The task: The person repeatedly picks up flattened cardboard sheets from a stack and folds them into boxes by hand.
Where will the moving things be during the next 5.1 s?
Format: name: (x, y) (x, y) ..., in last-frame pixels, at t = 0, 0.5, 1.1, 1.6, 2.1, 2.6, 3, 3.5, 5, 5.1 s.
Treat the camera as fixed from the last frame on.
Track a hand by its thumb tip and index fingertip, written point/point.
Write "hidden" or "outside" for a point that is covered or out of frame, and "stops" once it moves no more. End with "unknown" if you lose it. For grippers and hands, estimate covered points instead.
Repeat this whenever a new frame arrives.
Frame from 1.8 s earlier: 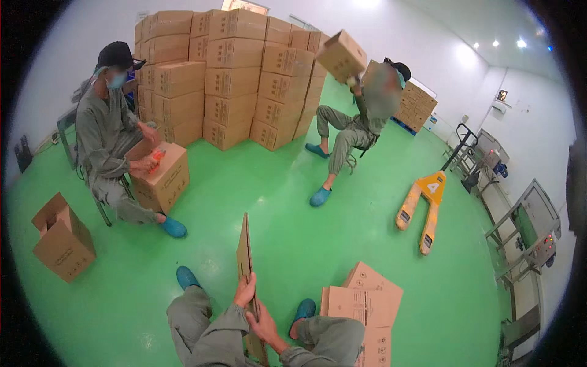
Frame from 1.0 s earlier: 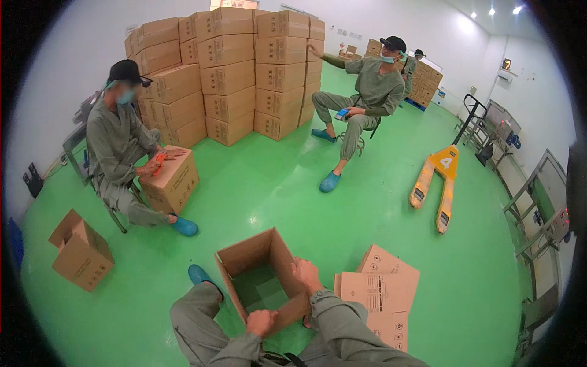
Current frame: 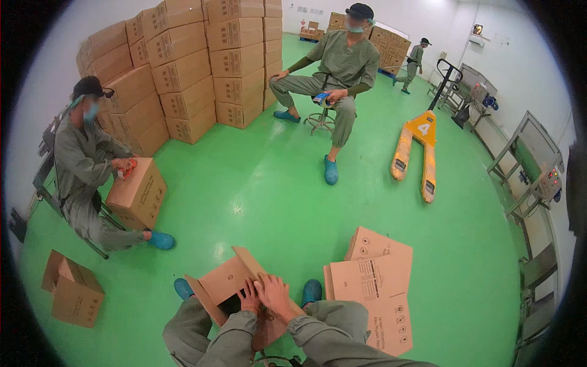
brown cardboard box: (240, 295) (250, 295) (260, 200) (267, 139) stops
brown cardboard box: (373, 295) (373, 295) (376, 297) (369, 304) (370, 305) (372, 307) (413, 277) (339, 260) (226, 280) (234, 286)
left hand: (261, 299)/(256, 283) (262, 311)/(231, 299) (305, 224)/(299, 200) (229, 336)/(219, 325) (244, 344)/(235, 334) (247, 344)/(238, 333) (263, 325)/(259, 316) (256, 310)/(257, 309) (227, 287)/(206, 269) (240, 287)/(222, 272)
right hand: (260, 285)/(263, 274) (259, 293)/(263, 286) (353, 303)/(366, 294) (336, 335)/(345, 324) (346, 338)/(355, 331) (344, 345)/(355, 335) (425, 298)/(424, 285) (336, 284)/(341, 279) (258, 334)/(272, 314) (247, 334)/(256, 309)

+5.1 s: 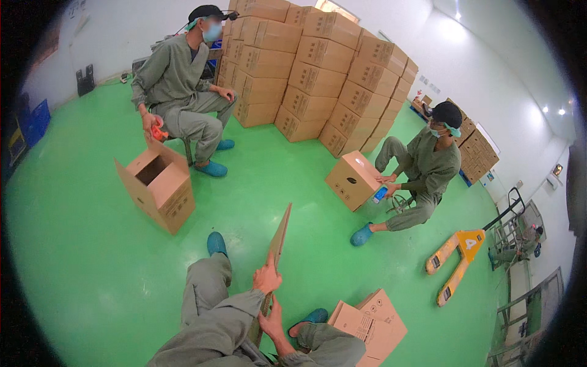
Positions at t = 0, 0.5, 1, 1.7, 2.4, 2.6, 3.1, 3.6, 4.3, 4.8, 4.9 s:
brown cardboard box: (272, 268) (282, 278) (290, 283) (287, 290) (292, 282) (292, 282) (352, 216) (372, 189) stops
brown cardboard box: (353, 328) (353, 328) (353, 328) (353, 328) (353, 328) (353, 328) (359, 349) (347, 354) (406, 294) (281, 264) (273, 267)
left hand: (278, 271)/(272, 251) (250, 288)/(252, 271) (282, 320)/(273, 316) (290, 306)/(291, 268) (277, 319)/(251, 295) (287, 319)/(274, 295) (354, 232)/(357, 212) (255, 297)/(249, 280) (317, 288)/(313, 280) (296, 261)/(285, 236) (284, 264)/(271, 243)
right hand: (254, 310)/(276, 296) (310, 300)/(316, 295) (320, 288)/(326, 281) (315, 296)/(320, 290) (284, 297)/(291, 293) (299, 292)/(296, 287) (359, 357)/(360, 357) outside (388, 337)/(385, 331) (283, 322)/(276, 326) (275, 325)/(268, 330)

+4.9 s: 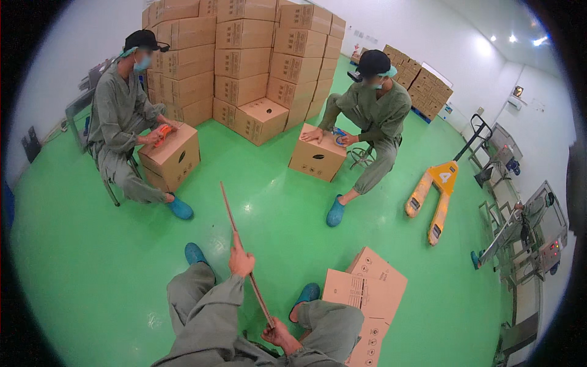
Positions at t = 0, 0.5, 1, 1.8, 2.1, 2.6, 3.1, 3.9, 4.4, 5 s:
brown cardboard box: (248, 260) (240, 244) (271, 253) (254, 263) (256, 269) (250, 279) (257, 278) (260, 192) (314, 153) (314, 153)
brown cardboard box: (355, 307) (355, 307) (355, 307) (355, 307) (355, 307) (355, 307) (355, 307) (355, 316) (353, 320) (360, 231)
left hand: (255, 254)/(236, 238) (236, 238)/(229, 235) (226, 285)/(223, 274) (272, 284)/(262, 262) (271, 256)/(256, 218) (262, 285)/(259, 266) (258, 308)/(229, 293) (270, 204)/(274, 184) (234, 296)/(228, 280) (311, 232)/(308, 228)
right hand: (272, 316)/(267, 323) (246, 282)/(260, 273) (300, 263)/(305, 264) (294, 267)/(298, 266) (295, 268)/(298, 265) (287, 276)/(290, 265) (269, 286)/(274, 279) (360, 336)/(362, 336) (330, 359)/(324, 357) (361, 303)/(360, 293)

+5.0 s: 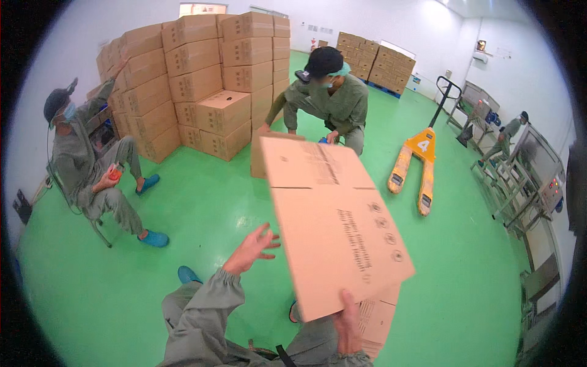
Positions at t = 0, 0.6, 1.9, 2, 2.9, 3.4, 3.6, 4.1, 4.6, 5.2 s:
brown cardboard box: (332, 220) (249, 272) (248, 283) (248, 282) (246, 290) (252, 283) (248, 283) (156, 190) stops
brown cardboard box: (378, 317) (378, 317) (378, 317) (378, 317) (378, 317) (378, 317) (378, 317) (366, 294) (367, 293) (374, 298)
left hand: (271, 233)/(272, 229) (252, 268)/(243, 267) (262, 283)/(250, 256) (259, 272)/(246, 243) (232, 294)/(216, 274) (276, 314)/(270, 296) (269, 322)/(277, 309) (217, 260)/(218, 240) (208, 306)/(205, 292) (217, 303)/(214, 292)
right hand: (343, 292)/(342, 282) (239, 303)/(255, 288) (275, 263)/(277, 257) (275, 262)/(277, 257) (254, 278)/(259, 269) (286, 263)/(278, 268) (320, 261)/(313, 260) (344, 343)/(340, 349) (349, 330)/(341, 328) (366, 338)/(368, 335)

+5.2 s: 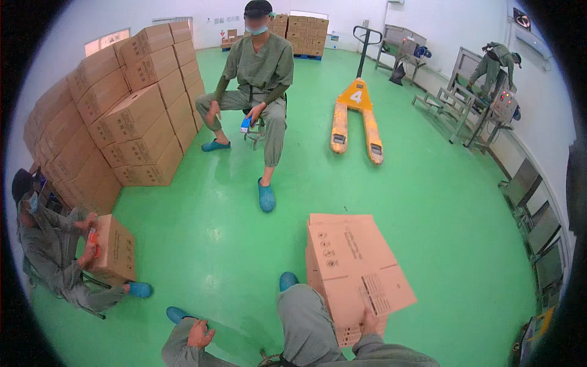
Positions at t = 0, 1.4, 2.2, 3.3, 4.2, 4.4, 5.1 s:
brown cardboard box: (358, 268) (350, 285) (370, 243) (218, 298) (224, 291) (222, 293) (225, 307)
left hand: (213, 332)/(205, 322) (216, 339)/(208, 330) (227, 329)/(220, 320) (205, 284)/(196, 283) (251, 311)/(240, 312) (249, 304)/(233, 297) (246, 308)/(221, 286)
right hand: (369, 307)/(370, 303) (348, 324)/(345, 330) (368, 268)/(364, 263) (221, 320)/(228, 306) (255, 281)/(254, 274) (256, 282)/(254, 275) (246, 300)/(240, 285)

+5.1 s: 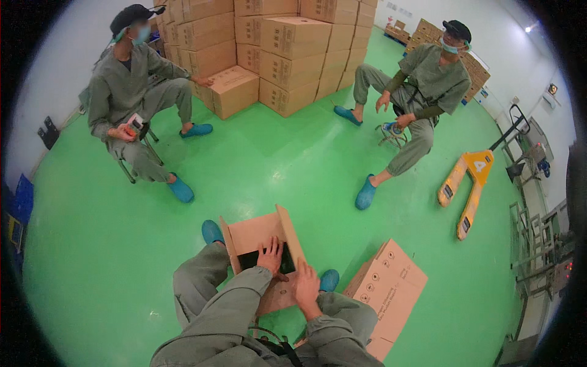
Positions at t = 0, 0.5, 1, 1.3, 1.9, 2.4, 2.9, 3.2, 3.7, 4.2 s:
brown cardboard box: (264, 261) (271, 260) (244, 192) (194, 145) stops
brown cardboard box: (389, 294) (389, 294) (389, 294) (373, 320) (380, 320) (435, 267) (284, 255) (288, 247) (292, 264) (281, 242)
left hand: (283, 277)/(279, 243) (277, 281)/(258, 265) (259, 198)/(252, 178) (247, 244)/(250, 218) (235, 283)/(236, 264) (299, 256)/(302, 245) (277, 223)/(282, 223) (277, 224)/(279, 223) (254, 287)/(250, 273) (299, 275)/(290, 274)
right hand: (294, 275)/(301, 259) (281, 273)/(287, 262) (385, 292)/(382, 287) (342, 348)/(338, 350) (349, 354)/(344, 349) (374, 306)/(376, 300) (281, 292)/(282, 284) (267, 271)/(281, 263) (319, 252)/(323, 249) (317, 251)/(319, 248)

